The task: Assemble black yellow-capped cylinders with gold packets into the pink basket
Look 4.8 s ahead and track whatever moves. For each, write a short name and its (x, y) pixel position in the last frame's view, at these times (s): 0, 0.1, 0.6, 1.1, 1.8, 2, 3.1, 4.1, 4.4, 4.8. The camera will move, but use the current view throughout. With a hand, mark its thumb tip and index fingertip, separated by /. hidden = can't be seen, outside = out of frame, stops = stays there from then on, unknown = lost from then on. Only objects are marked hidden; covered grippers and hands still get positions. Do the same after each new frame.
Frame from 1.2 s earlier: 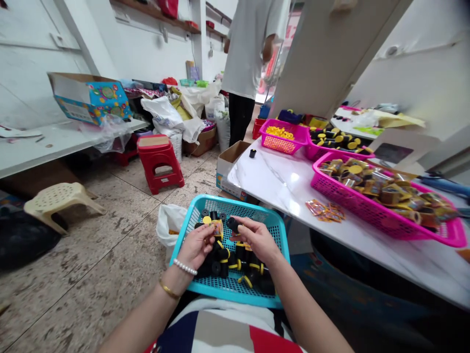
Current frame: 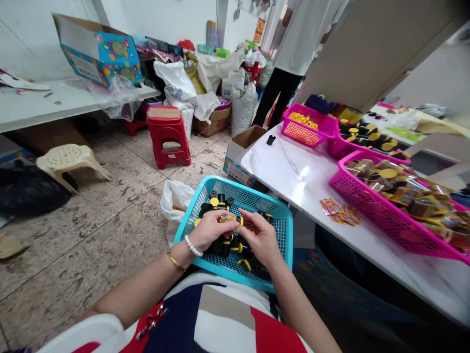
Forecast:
black cylinder with yellow cap: (236, 222) (237, 223) (236, 228) (238, 232) (281, 193) (274, 193) (267, 196) (276, 190) (288, 180) (282, 180)
gold printed packet: (228, 221) (228, 221) (228, 227) (228, 229) (274, 193) (269, 192) (260, 195) (259, 186) (251, 193) (269, 187)
left hand: (238, 224)/(238, 223) (239, 224)/(239, 222) (237, 231)/(239, 224) (241, 231)/(241, 234) (270, 186)/(272, 194) (270, 192)/(263, 196) (268, 192)/(267, 199) (258, 184)/(251, 189) (254, 188)/(250, 189) (266, 181)/(267, 180)
right hand: (239, 229)/(239, 210) (239, 230)/(238, 214) (239, 234)/(238, 220) (241, 239)/(240, 222) (284, 195)/(286, 191) (276, 196)/(279, 192) (269, 200)/(269, 193) (282, 189)/(280, 187) (290, 183)/(288, 176) (285, 183)/(281, 172)

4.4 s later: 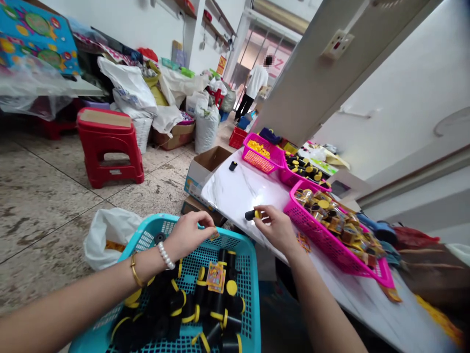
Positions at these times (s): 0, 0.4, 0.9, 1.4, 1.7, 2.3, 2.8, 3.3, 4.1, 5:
black cylinder with yellow cap: (252, 215) (245, 214) (245, 215) (243, 216) (245, 217) (198, 305) (222, 315) (219, 327) (217, 315) hidden
gold printed packet: (214, 235) (234, 225) (242, 238) (241, 239) (229, 236) (209, 280) (184, 335) (207, 293) (211, 285) (211, 285)
left hand: (216, 229)/(213, 230) (230, 217)/(231, 217) (245, 220)/(248, 221) (244, 220)/(246, 221) (237, 218)/(235, 219) (194, 250)/(193, 250) (184, 325)/(192, 326) (204, 297)/(199, 294) (202, 289)/(197, 281) (201, 281)/(199, 293)
right hand: (254, 218)/(252, 210) (249, 218)/(245, 205) (249, 220)/(246, 206) (249, 223)/(245, 206) (246, 220)/(244, 212) (194, 280)/(188, 284) (219, 289)/(213, 300) (213, 300)/(206, 300) (213, 289)/(205, 281) (214, 284)/(212, 305)

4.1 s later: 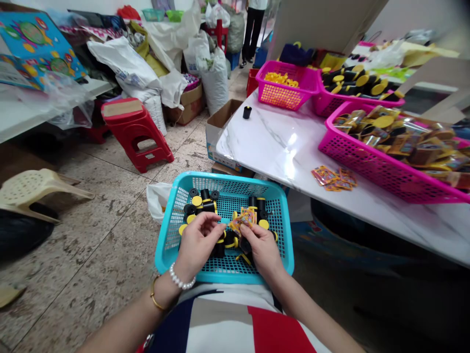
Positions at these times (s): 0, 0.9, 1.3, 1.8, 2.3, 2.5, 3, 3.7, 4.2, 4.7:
black cylinder with yellow cap: (246, 243) hidden hidden hidden (250, 221) (264, 211) (261, 215) (255, 220) (248, 226) (246, 228)
gold printed packet: (238, 224) (237, 223) (230, 226) (227, 218) (224, 210) (234, 206) (245, 210) (243, 216) (242, 225) (241, 227)
right hand: (239, 226)/(233, 222) (239, 222)/(240, 237) (235, 225)/(235, 239) unknown

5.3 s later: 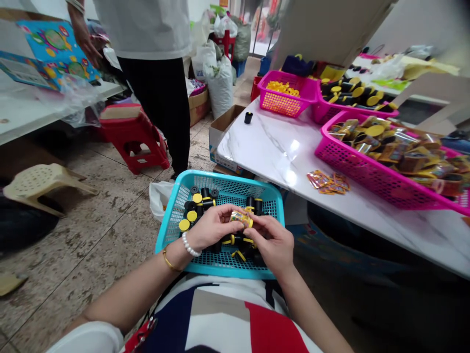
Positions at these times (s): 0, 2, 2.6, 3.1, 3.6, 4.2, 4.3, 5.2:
gold printed packet: hidden hidden (243, 215) (242, 215) (239, 216) (224, 213) (228, 218) (224, 219)

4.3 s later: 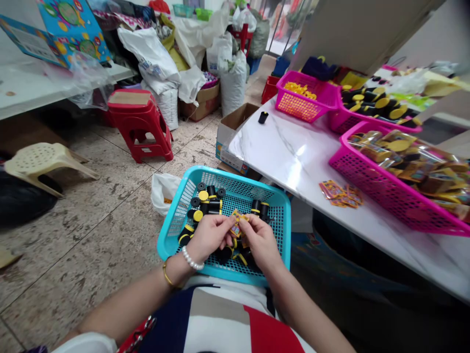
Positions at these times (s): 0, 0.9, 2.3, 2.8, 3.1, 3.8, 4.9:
black cylinder with yellow cap: hidden hidden hidden hidden (227, 251) (240, 222) (236, 227)
gold printed packet: (237, 222) (234, 222) (231, 222) (218, 218) (217, 219) (226, 220) (226, 221)
left hand: (236, 215)/(235, 231) (230, 225)/(230, 222) (226, 224)/(228, 223) (218, 215)/(215, 219) (216, 214)/(212, 219) (224, 215)/(221, 219) (226, 223)/(223, 210)
right hand: (245, 218)/(240, 220) (236, 222)/(234, 226) (233, 225)/(233, 230) (229, 235)/(227, 235) (235, 258)/(223, 251) (241, 225)/(236, 214) (234, 234)/(233, 220)

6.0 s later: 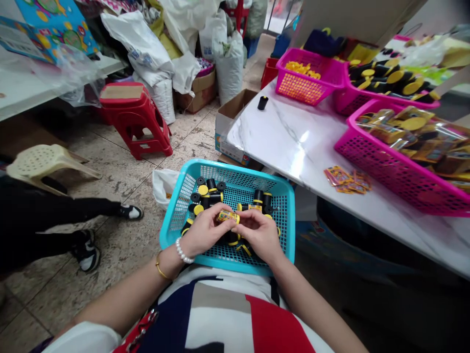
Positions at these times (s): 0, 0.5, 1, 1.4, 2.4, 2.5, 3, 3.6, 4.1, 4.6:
black cylinder with yellow cap: (231, 218) (229, 219) (234, 214) (239, 223) (253, 229) (282, 208) outside hidden hidden hidden
gold printed packet: (228, 217) (223, 217) (231, 213) (235, 220) (250, 227) (280, 207) (469, 130) hidden hidden hidden
gold printed packet: hidden hidden hidden hidden hidden hidden hidden (337, 173) (253, 215) (254, 219)
left hand: (237, 220)/(236, 217) (233, 212)/(231, 219) (239, 217)/(241, 211) (238, 211)/(235, 223) (244, 216)/(247, 229) (245, 219)/(247, 228) (242, 221)/(242, 225) (230, 220)/(229, 218) (234, 232)/(233, 228) (236, 229)/(235, 225)
right hand: (233, 228)/(237, 218) (235, 228)/(234, 216) (239, 222)/(241, 213) (245, 225)/(246, 220) (252, 232)/(248, 216) (287, 212)/(282, 200) (446, 131)/(445, 123) (343, 171)/(342, 172) (251, 228)/(251, 227) (260, 218)/(255, 212)

